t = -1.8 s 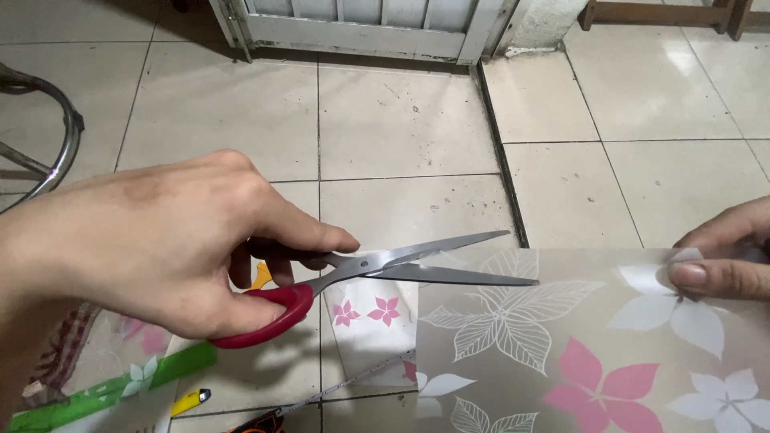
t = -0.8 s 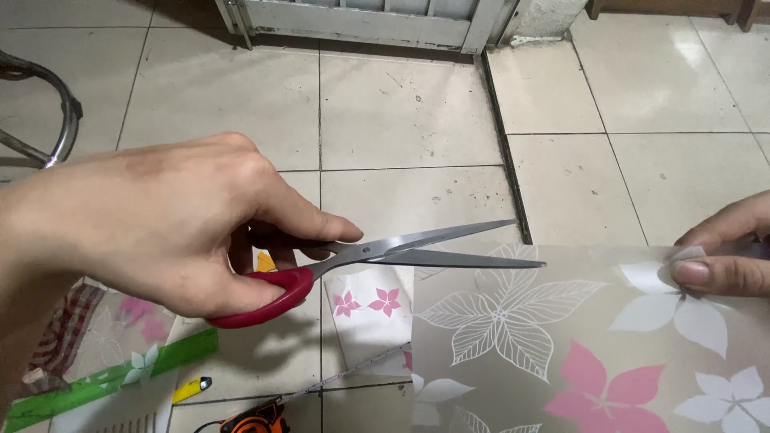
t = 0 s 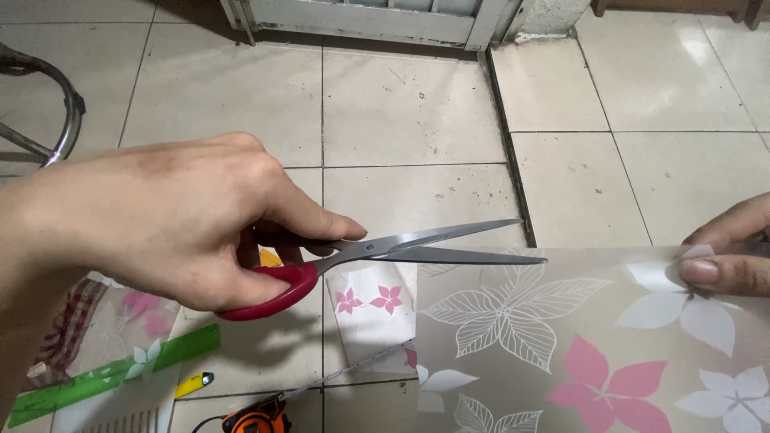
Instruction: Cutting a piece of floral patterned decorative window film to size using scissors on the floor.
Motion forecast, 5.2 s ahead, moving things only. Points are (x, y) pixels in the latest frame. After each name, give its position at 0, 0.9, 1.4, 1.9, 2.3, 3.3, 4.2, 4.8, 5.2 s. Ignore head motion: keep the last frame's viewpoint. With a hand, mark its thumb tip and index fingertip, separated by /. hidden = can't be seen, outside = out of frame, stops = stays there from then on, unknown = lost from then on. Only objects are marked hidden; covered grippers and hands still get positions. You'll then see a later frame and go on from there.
left hand: (270, 278)/(333, 265) (275, 278)/(344, 253) (273, 281)/(332, 263) (274, 273)/(330, 259) (273, 273)/(337, 262) (268, 261)/(327, 255) (275, 267)/(321, 265) (281, 274)/(339, 267) (280, 272)/(333, 266)
right hand: (692, 271)/(678, 272) (691, 268)/(673, 272) (690, 274)/(678, 266) (690, 271)/(677, 279) (691, 270)/(679, 286) (693, 266)/(679, 280) (689, 264)/(680, 276) (678, 268)/(662, 272) (682, 264)/(667, 263)

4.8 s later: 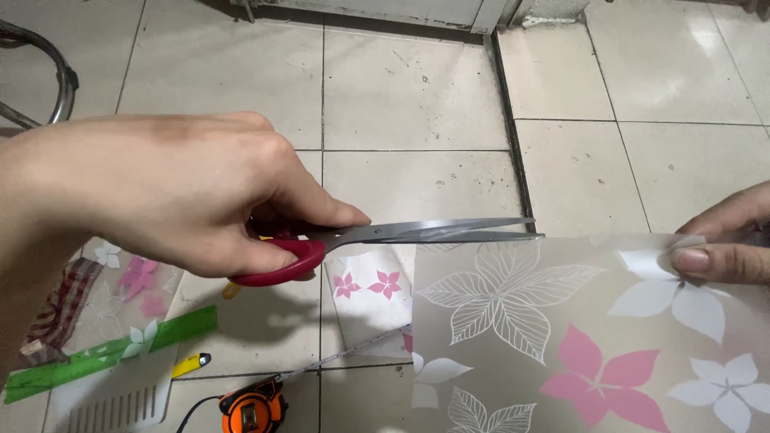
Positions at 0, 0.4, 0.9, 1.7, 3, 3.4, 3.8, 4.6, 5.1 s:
red-handled scissors: (377, 232) (376, 229) (375, 230) (384, 229) (402, 229) (393, 219) (381, 105) (459, 182) (478, 220)
large floral window film sheet: (632, 370) (634, 365) (637, 366) (632, 361) (632, 356) (631, 353) (625, 350) (509, 349) (581, 372)
left hand: (283, 256)/(342, 251) (282, 254)/(337, 250) (285, 256)/(340, 248) (287, 252)/(353, 245) (308, 260)/(371, 256) (306, 245)/(364, 239) (387, 186)/(410, 116) (459, 271)/(483, 201) (387, 258)/(436, 178)
right hand: (685, 263)/(668, 266) (690, 258)/(673, 258) (689, 258)/(675, 261) (687, 253)/(672, 254) (674, 254)/(661, 254) (677, 252)/(667, 245) (658, 244)/(654, 236) (524, 295)/(541, 290) (574, 313)/(592, 296)

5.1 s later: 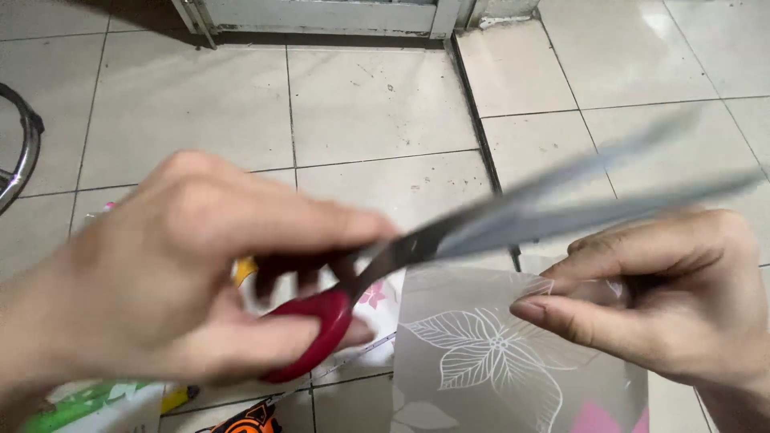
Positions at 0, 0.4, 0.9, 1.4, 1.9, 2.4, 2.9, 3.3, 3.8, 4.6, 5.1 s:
red-handled scissors: (415, 247) (386, 271) (364, 289) (360, 282) (354, 283) (355, 281) (359, 277) (356, 281) (373, 189) (209, 97) (309, 168)
large floral window film sheet: (541, 379) (549, 387) (546, 389) (544, 386) (538, 389) (535, 388) (531, 384) (532, 386) (533, 381) (451, 279) (420, 294)
right hand: (532, 321)/(545, 303) (552, 348)/(541, 311) (537, 340)/(530, 312) (532, 333)/(530, 310) (526, 333)/(527, 307) (520, 329)/(517, 301) (512, 322)/(513, 296) (513, 321)/(510, 297) (511, 295)/(514, 280) (623, 246)/(624, 234) (452, 282)/(434, 165)

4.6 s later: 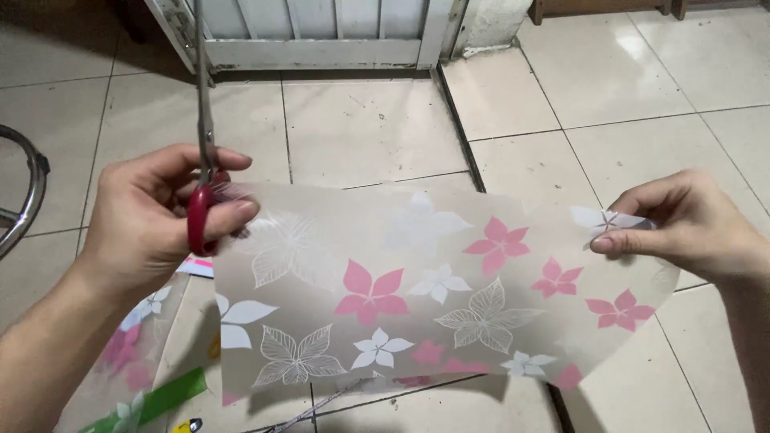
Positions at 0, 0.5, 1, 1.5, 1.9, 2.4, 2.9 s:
red-handled scissors: (206, 135) (299, 193) (226, 141) (213, 135) (263, 280) (314, 289) (367, 229)
large floral window film sheet: (439, 289) (408, 304) (378, 272) (390, 261) (483, 362) (496, 372) (511, 366)
left hand: (246, 216)/(243, 161) (323, 254)/(323, 209) (284, 221)/(275, 175) (255, 214)/(247, 164) (214, 305)/(262, 277) (225, 318)/(299, 274) (405, 339)/(408, 271)
right hand: (602, 248)/(602, 237) (441, 291)/(417, 182) (468, 278)/(452, 255) (491, 233)/(486, 230) (549, 281)/(535, 244) (555, 322)/(545, 296) (519, 343)/(508, 322)

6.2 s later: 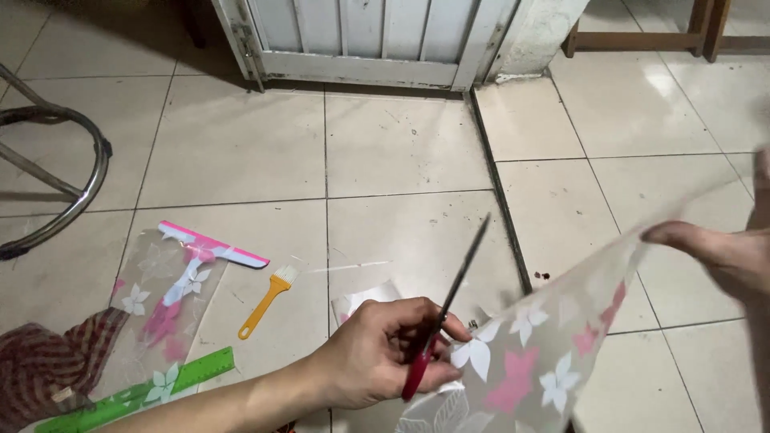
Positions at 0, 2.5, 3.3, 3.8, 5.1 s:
red-handled scissors: (440, 319) (464, 221) (404, 260) (332, 264) (393, 264)
large floral window film sheet: (547, 355) (566, 337) (477, 372) (474, 378) (454, 379)
left hand: (449, 378)/(461, 343) (472, 271)/(467, 241) (371, 333)/(404, 273) (276, 309)/(333, 256) (326, 295)/(387, 271)
right hand: (654, 240)/(724, 143) (767, 176)/(740, 173) (549, 293)/(553, 279) (543, 303)/(549, 296) (510, 309)/(516, 303)

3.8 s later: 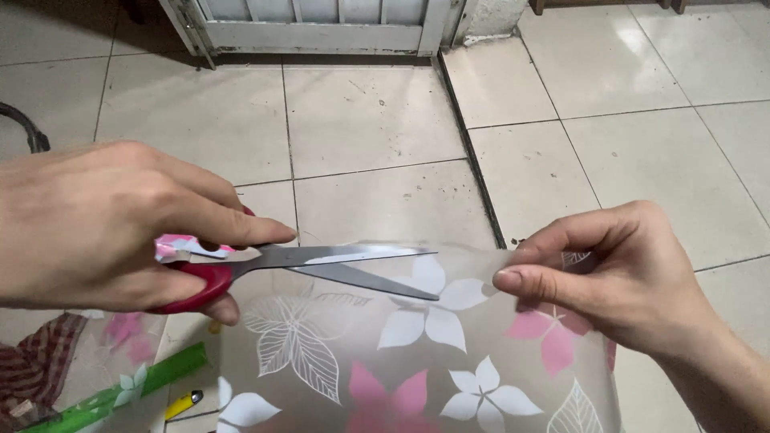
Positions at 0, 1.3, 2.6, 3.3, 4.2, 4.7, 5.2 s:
red-handled scissors: (283, 257) (349, 253) (349, 260) (373, 255) (373, 250) (378, 248) (382, 249)
large floral window film sheet: (439, 367) (419, 369) (458, 353) (509, 329) (529, 305) (539, 302) (538, 301)
left hand: (223, 312)/(284, 249) (275, 293)/(343, 261) (278, 287)/(334, 280) (321, 287)/(363, 254) (333, 283)/(368, 248) (339, 280)/(374, 247) (345, 291)/(379, 255)
right hand: (507, 284)/(514, 275) (475, 291)/(482, 285) (496, 279)/(491, 218) (537, 273)/(524, 162) (582, 243)/(595, 224) (586, 225)/(602, 203) (580, 227)/(595, 211)

